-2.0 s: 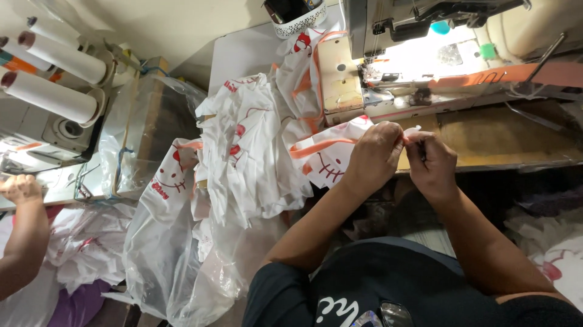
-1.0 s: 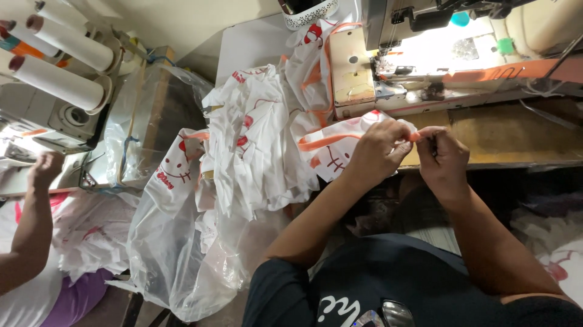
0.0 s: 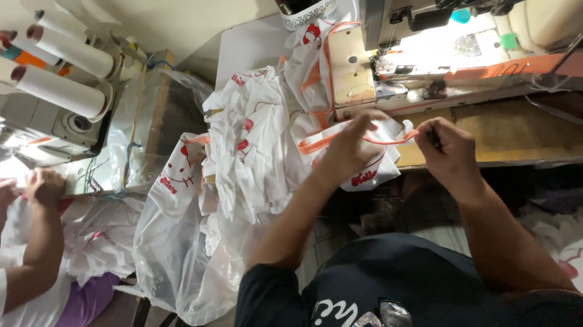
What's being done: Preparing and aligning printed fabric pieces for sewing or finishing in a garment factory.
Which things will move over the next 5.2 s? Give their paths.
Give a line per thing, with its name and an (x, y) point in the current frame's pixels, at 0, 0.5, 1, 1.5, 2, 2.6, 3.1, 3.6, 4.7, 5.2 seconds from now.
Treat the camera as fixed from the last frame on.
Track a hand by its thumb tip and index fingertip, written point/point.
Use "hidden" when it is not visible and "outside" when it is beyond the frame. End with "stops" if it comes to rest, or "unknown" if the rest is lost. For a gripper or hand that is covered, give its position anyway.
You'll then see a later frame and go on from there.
white Hello Kitty garment with orange trim: (364, 159) (377, 162) (375, 169) (373, 172) (372, 175) (375, 174) (371, 178) (371, 179) (374, 180) (367, 154)
thread snips: (435, 139) (440, 123) (407, 140) (403, 137) (404, 137) (399, 140) (400, 139) (397, 142) hidden (432, 132)
left hand: (383, 148)/(386, 116) (383, 141)/(381, 145) (380, 132)/(384, 131) (388, 138)/(389, 134) (390, 141)/(391, 139) (389, 136)/(388, 137) (390, 144)/(390, 140) (389, 149)/(390, 145) (381, 147)/(379, 146) (338, 126)/(340, 128)
right hand: (419, 130)/(421, 134) (426, 124)/(428, 122) (399, 145)/(399, 133) (395, 139)/(395, 132) (394, 137)/(395, 132) (391, 142)/(392, 136) (393, 140)/(392, 134) (388, 142)/(388, 137) (402, 147)/(404, 128) (422, 119)/(421, 124)

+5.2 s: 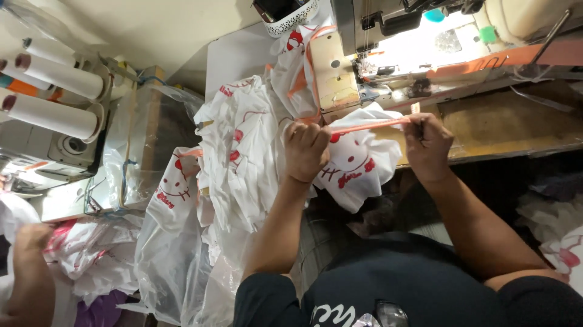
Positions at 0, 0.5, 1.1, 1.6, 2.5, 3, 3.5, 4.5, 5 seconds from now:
white Hello Kitty garment with orange trim: (357, 159) (338, 162) (365, 168) (366, 171) (382, 158) (406, 156) (397, 167) (388, 160) (394, 156)
thread snips: (420, 133) (415, 143) (418, 143) (417, 145) (466, 113) (504, 100) (383, 158) (418, 148) (445, 130)
left hand: (325, 134)/(327, 135) (400, 133)/(394, 132) (381, 122)/(385, 127) (383, 126)/(386, 130) (154, 204)/(152, 201) (283, 163)/(285, 165) (308, 156)/(307, 163) (201, 191)/(201, 180) (78, 274)/(82, 277)
right hand: (409, 120)/(408, 126) (402, 129)/(401, 133) (402, 132)/(399, 136) (403, 134)/(401, 138) (462, 108)/(454, 104) (502, 98)/(498, 97) (386, 163)/(386, 149) (416, 146)/(413, 134) (439, 128)/(435, 127)

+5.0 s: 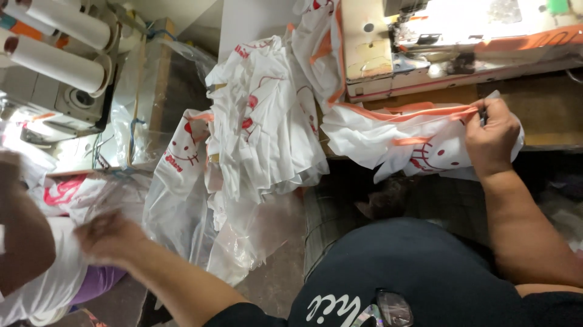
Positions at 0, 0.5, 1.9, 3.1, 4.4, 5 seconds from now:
thread snips: (483, 115) (514, 114) (526, 108) (355, 116) (385, 98) (412, 76)
left hand: (86, 229)/(90, 232) (255, 144)/(256, 132) (140, 234)/(137, 229) (338, 146)/(346, 142) (355, 140)/(346, 125) (359, 139)/(350, 121)
right hand: (476, 113)/(471, 111) (492, 110)/(491, 113) (501, 105)/(501, 110) (361, 122)/(353, 111) (379, 102)/(377, 94) (402, 85)/(406, 88)

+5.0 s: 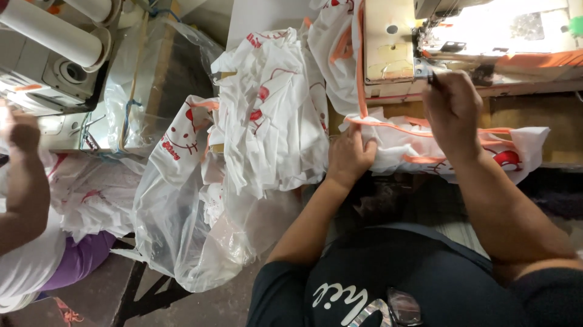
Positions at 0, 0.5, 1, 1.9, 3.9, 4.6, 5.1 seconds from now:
white Hello Kitty garment with orange trim: (437, 148) (441, 150) (434, 148) (380, 168) (303, 124) (342, 144) (387, 120)
thread snips: (435, 82) (431, 124) (430, 128) (418, 142) hidden outside outside
left hand: (370, 141)/(362, 122) (286, 142)/(285, 140) (5, 126)/(14, 146) (397, 150)/(392, 151) (299, 53)/(296, 41) (364, 97)/(368, 79) (386, 50)/(386, 32)
right hand: (423, 90)/(426, 94) (419, 127)/(427, 116) (422, 129)/(419, 126) (397, 140)/(400, 137) (570, 196)/(580, 173) (361, 157)/(365, 160) (417, 129)/(415, 135)

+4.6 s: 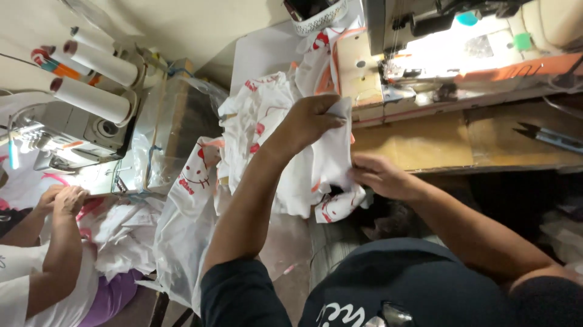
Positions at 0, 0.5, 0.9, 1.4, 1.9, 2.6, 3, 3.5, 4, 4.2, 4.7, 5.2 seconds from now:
white Hello Kitty garment with orange trim: (328, 163) (372, 139) (377, 139) (389, 147) (381, 133) (376, 126) (378, 127) (372, 116) (382, 128) (387, 127) (386, 125) (366, 122)
left hand: (340, 122)/(343, 106) (360, 80)/(357, 65) (372, 110)/(379, 95) (393, 113)/(390, 89) (352, 96)/(350, 81) (347, 107)/(336, 90) (356, 89)/(354, 79) (372, 171)/(381, 165) (371, 173)/(378, 167) (376, 175)/(385, 170) (372, 178)/(382, 172) (344, 116)/(348, 113)
right hand: (346, 174)/(351, 176) (402, 144)/(401, 150) (408, 152)/(408, 158) (429, 159)/(429, 167) (418, 149)/(416, 152) (414, 151)/(415, 159) (403, 116)/(402, 120) (437, 150)/(432, 147) (493, 139)/(494, 140) (416, 123)/(416, 115) (432, 118)/(427, 112) (405, 127)/(402, 131)

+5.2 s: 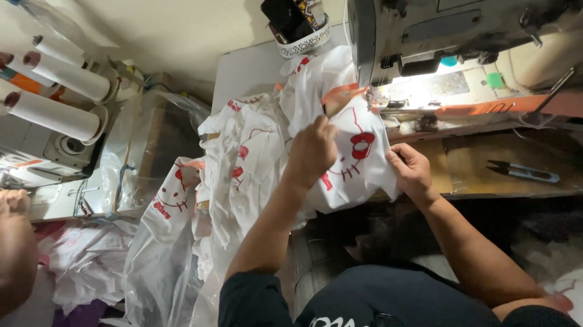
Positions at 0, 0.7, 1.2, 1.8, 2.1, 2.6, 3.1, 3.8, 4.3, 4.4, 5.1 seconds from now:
white Hello Kitty garment with orange trim: (351, 145) (322, 92) (318, 71) (311, 79) stops
white Hello Kitty fabric piece without trim: hidden hidden hidden (257, 166) (257, 169) (311, 181) (318, 181) (298, 196) (358, 159) (361, 160) (359, 169)
left hand: (330, 140)/(334, 137) (353, 111)/(351, 88) (316, 76)/(306, 66) (280, 195)/(278, 178) (255, 166)/(254, 166) (345, 213)/(348, 208) (299, 142)/(301, 133) (260, 157)/(266, 144) (343, 105)/(345, 96) (349, 120)/(355, 118) (366, 132)/(370, 118)
right hand: (389, 151)/(385, 155) (381, 135)/(375, 124) (388, 156)/(385, 140) (391, 166)/(385, 164) (389, 167)/(384, 165) (390, 166)/(386, 166) (338, 188)/(332, 179) (352, 218)/(348, 215) (379, 169)/(378, 171) (379, 169)/(378, 172) (383, 173)/(385, 180)

